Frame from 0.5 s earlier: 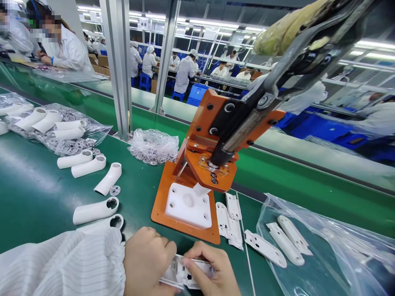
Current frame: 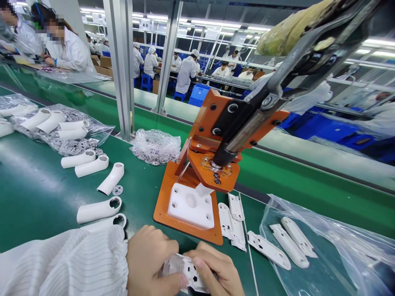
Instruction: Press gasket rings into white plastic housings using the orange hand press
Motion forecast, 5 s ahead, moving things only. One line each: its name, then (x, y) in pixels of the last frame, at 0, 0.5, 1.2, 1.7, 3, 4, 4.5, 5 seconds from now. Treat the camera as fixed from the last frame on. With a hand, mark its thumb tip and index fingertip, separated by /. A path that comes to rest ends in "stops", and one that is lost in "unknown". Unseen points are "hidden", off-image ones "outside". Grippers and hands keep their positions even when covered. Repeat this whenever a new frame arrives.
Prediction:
white curved plastic housing: (173, 266) (164, 266) (173, 265) (173, 262) (172, 263) (169, 247) stops
flat white plastic cover: (196, 275) (193, 271) (204, 271) (198, 271) (214, 289) stops
white curved plastic housing: (105, 224) (105, 224) (105, 224) (105, 224) (105, 224) (97, 233) (97, 249) (111, 261)
flat white plastic cover: (268, 250) (268, 250) (268, 250) (268, 250) (268, 250) (286, 265) (241, 285) outside
left hand: (181, 277)/(166, 266) (163, 258)/(166, 263) (178, 266)/(166, 269) (170, 265)/(165, 261) (171, 262)/(169, 262) (103, 242)/(100, 230) (67, 257)/(57, 245) (111, 252)/(110, 262)
right hand: (192, 254)/(182, 269) (184, 256)/(180, 255) (185, 267)/(180, 252) (178, 275)/(175, 254) (225, 292)/(224, 294) (294, 263)/(274, 242) unknown

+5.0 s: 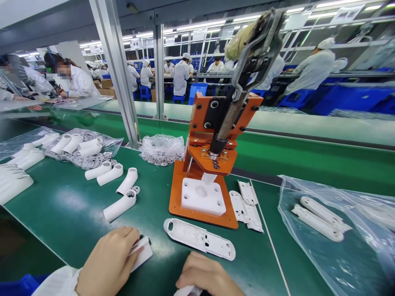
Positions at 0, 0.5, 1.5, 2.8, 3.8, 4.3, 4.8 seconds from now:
white curved plastic housing: (139, 252) outside outside (183, 277) (180, 258) stops
flat white plastic cover: (187, 291) (208, 284) (206, 282) (210, 281) (218, 266) stops
white curved plastic housing: (120, 206) (120, 206) (120, 206) (120, 206) (120, 206) (127, 209) (134, 225)
flat white plastic cover: (254, 217) (254, 217) (254, 217) (254, 217) (254, 217) (255, 222) (258, 237)
left hand: (138, 242)/(139, 252) (173, 273)/outside (176, 272)/outside (183, 270)/(183, 275) (142, 222)/(146, 211) (135, 211)/(130, 200) (127, 226)/(124, 206)
right hand: (183, 293)/(176, 291) (189, 277)/(193, 281) (189, 271)/(195, 275) (195, 276)/(185, 280) (277, 210)/(273, 203) (267, 224)/(252, 221) (270, 246)/(257, 237)

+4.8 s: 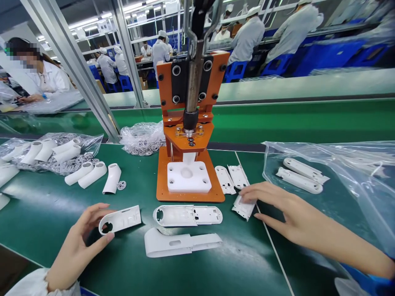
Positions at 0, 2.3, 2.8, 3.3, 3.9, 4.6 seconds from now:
white curved plastic housing: (120, 220) hidden hidden (195, 295) (190, 290) outside
flat white plastic cover: (245, 205) (263, 218) (238, 276) (229, 271) (221, 266) (232, 268)
right hand: (256, 210)/(244, 205) (255, 221)/(252, 213) outside unknown

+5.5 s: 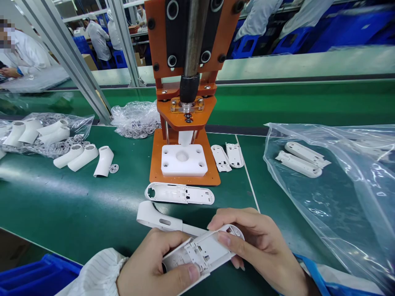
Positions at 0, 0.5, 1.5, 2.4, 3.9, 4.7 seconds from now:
white curved plastic housing: (183, 265) (185, 263) (185, 266) (183, 262) (185, 253) (174, 248)
flat white plastic cover: (219, 246) (223, 236) (219, 251) (217, 247) (213, 254) (222, 243)
flat white plastic cover: (235, 155) (235, 155) (235, 155) (235, 155) (235, 155) (235, 163)
left hand: (204, 264)/(211, 255) (207, 266)/(207, 264) (197, 255)/(195, 271) (198, 249)/(194, 274) (176, 252)/(179, 259) (100, 151)/(99, 145)
right hand: (217, 232)/(211, 235) (221, 217)/(213, 222) (214, 234)/(205, 237) (211, 232)/(205, 236) (205, 264)/(198, 256) (237, 163)/(243, 165)

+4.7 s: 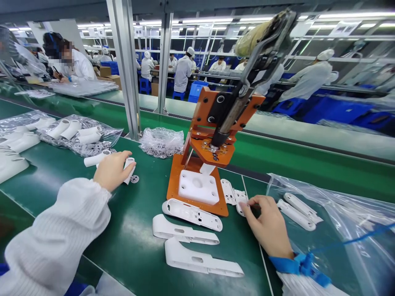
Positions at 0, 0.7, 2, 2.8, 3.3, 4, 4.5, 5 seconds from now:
white curved plastic housing: (128, 169) (169, 204) (195, 249) (205, 250) (219, 245) (219, 233) (218, 239) (219, 235)
flat white plastic cover: (241, 201) (266, 209) (249, 243) (260, 248) (275, 249) (281, 235) (271, 238) (270, 238)
left hand: (134, 162)/(132, 156) (171, 215)/(170, 194) (204, 272)/(208, 257) (207, 245)/(208, 256) (223, 237)/(226, 249) (236, 229)/(224, 236) (228, 247)/(223, 247) (233, 234)/(216, 238)
right hand: (244, 201)/(248, 205) (265, 207)/(258, 206) (242, 239)/(228, 245) (242, 237)/(225, 238) (264, 237)/(244, 243) (277, 228)/(258, 229) (260, 230)/(251, 241) (256, 232)/(245, 242)

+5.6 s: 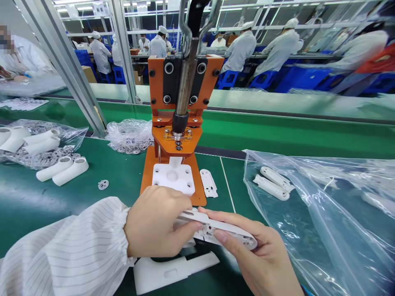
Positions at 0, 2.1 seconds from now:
left hand: (198, 220)/(184, 225) (109, 183)/(106, 178)

